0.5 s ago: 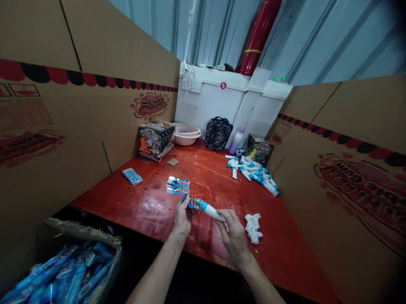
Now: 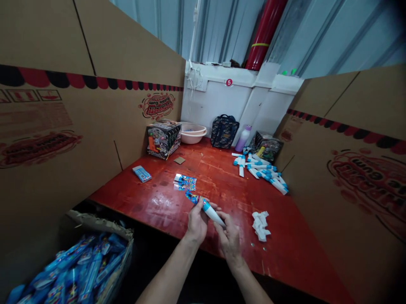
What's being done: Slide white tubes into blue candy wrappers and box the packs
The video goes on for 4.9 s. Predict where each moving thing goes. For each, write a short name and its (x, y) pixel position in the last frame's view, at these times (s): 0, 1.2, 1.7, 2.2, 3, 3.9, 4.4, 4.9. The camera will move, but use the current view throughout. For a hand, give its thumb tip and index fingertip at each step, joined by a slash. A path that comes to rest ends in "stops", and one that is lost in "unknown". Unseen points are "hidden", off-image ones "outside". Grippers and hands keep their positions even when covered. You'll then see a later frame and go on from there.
blue candy wrapper: (195, 200) (199, 208) (199, 213) (196, 215) (82, 248) hidden hidden hidden
white tube with blue cap: (213, 214) (206, 217) (201, 216) (196, 215) (82, 249) hidden hidden hidden
blue candy wrapper: hidden hidden hidden hidden (183, 179) (203, 206) (209, 204) (216, 194)
left hand: (204, 198)/(208, 201) (199, 205)/(202, 202) (205, 213)/(203, 210) (199, 212)/(200, 212) (94, 251)/(85, 250) (184, 228)/(185, 217) (212, 204)/(212, 203) (217, 189)/(217, 196)
right hand: (217, 222)/(215, 214) (207, 218)/(207, 219) (208, 224)/(207, 229) (202, 225)/(203, 231) (185, 184)/(184, 180) (208, 208)/(203, 206) (212, 204)/(215, 212) (219, 193)/(222, 204)

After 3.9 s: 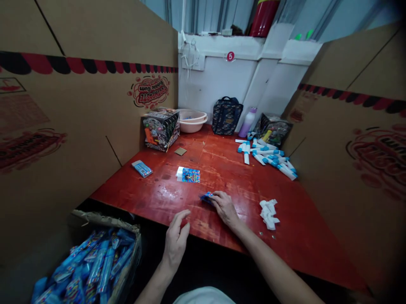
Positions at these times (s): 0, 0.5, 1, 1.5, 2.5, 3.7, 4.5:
blue candy wrapper: (207, 198) (214, 197) (220, 186) (223, 172) (219, 172) (217, 197) (216, 200)
white tube with blue cap: (246, 157) (246, 157) (246, 157) (246, 157) (240, 176) (239, 206) (226, 207)
left hand: (190, 224)/(190, 213) (217, 198)/(217, 196) (222, 181)/(222, 187) (222, 167)/(221, 171) (217, 168)/(217, 172) (213, 190)/(213, 194) (223, 201)/(226, 202)
right hand: (213, 200)/(207, 198) (217, 197)/(221, 204) (224, 185)/(228, 196) (224, 170)/(228, 179) (243, 182)/(240, 173) (248, 214)/(241, 201) (228, 213)/(227, 206)

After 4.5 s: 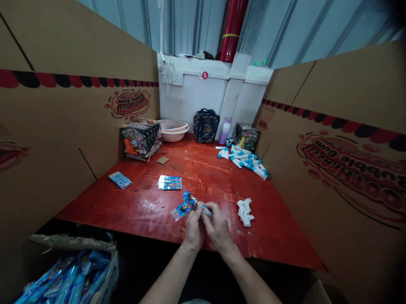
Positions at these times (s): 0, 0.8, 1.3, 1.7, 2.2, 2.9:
blue candy wrapper: (194, 203) (190, 212) (158, 226) (76, 278) hidden hidden
white tube with blue cap: (204, 209) (191, 214) (158, 226) (76, 278) hidden hidden
blue candy wrapper: (181, 210) (181, 210) (181, 210) (185, 210) (189, 208) (208, 180)
left hand: (200, 204)/(203, 205) (190, 204)/(192, 204) (166, 225)/(161, 219) (80, 271)/(61, 267) (194, 213)/(194, 209) (208, 175)/(208, 178)
right hand: (206, 215)/(204, 209) (198, 224)/(202, 229) (180, 228)/(178, 233) (190, 215)/(187, 215) (198, 214)/(195, 214) (210, 180)/(213, 185)

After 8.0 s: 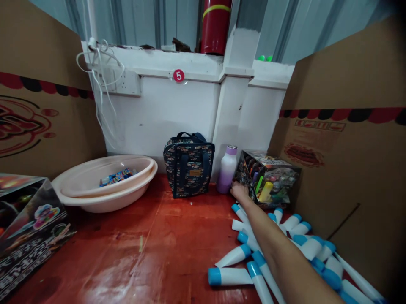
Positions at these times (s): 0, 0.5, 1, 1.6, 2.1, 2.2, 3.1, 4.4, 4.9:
white tube with blue cap: hidden (236, 200) (222, 237) stops
right hand: (232, 189)/(229, 185) (244, 207)/(235, 198) (278, 287)/(267, 280) unknown

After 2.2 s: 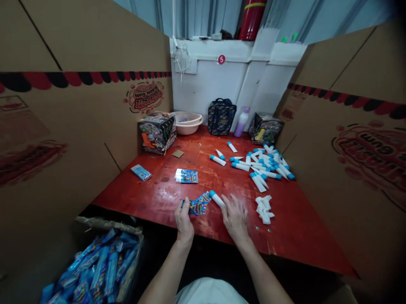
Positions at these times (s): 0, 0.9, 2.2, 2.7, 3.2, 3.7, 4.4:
blue candy wrapper: (195, 208) (198, 215) (183, 210) (187, 213) (189, 215) (191, 213) (205, 218)
white tube with blue cap: (218, 200) (222, 203) (209, 209) (209, 226) (210, 224) (213, 225) (226, 218)
left hand: (187, 199)/(190, 203) (191, 202)/(193, 207) (175, 202)/(177, 202) (179, 204)/(180, 204) (182, 205)/(183, 205) (183, 205)/(185, 205) (201, 205)/(202, 206)
right hand: (224, 207)/(222, 198) (208, 219)/(205, 221) (212, 217)/(209, 205) (214, 233)/(210, 220) (214, 232)/(210, 219) (217, 232)/(213, 219) (206, 217)/(205, 219)

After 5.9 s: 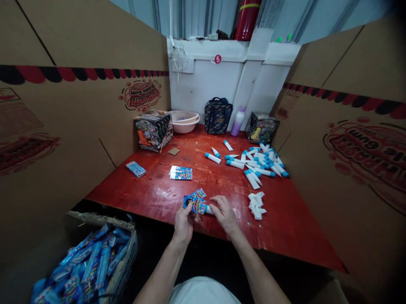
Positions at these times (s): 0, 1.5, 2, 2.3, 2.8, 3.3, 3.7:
blue candy wrapper: (195, 206) (209, 217) (197, 212) (189, 208) (190, 210) (193, 213) (196, 212)
white tube with blue cap: (213, 210) (220, 208) (214, 209) (212, 207) (210, 220) (213, 223) (213, 222)
left hand: (193, 202)/(195, 206) (213, 216)/(210, 216) (195, 207)/(195, 209) (188, 205)/(188, 208) (188, 206)/(189, 209) (189, 207)/(190, 211) (191, 208)/(192, 210)
right hand: (211, 206)/(209, 203) (212, 216)/(213, 224) (217, 208)/(215, 207) (212, 211)/(211, 210) (213, 225)/(210, 215) (221, 228)/(215, 214) (218, 229)/(213, 215)

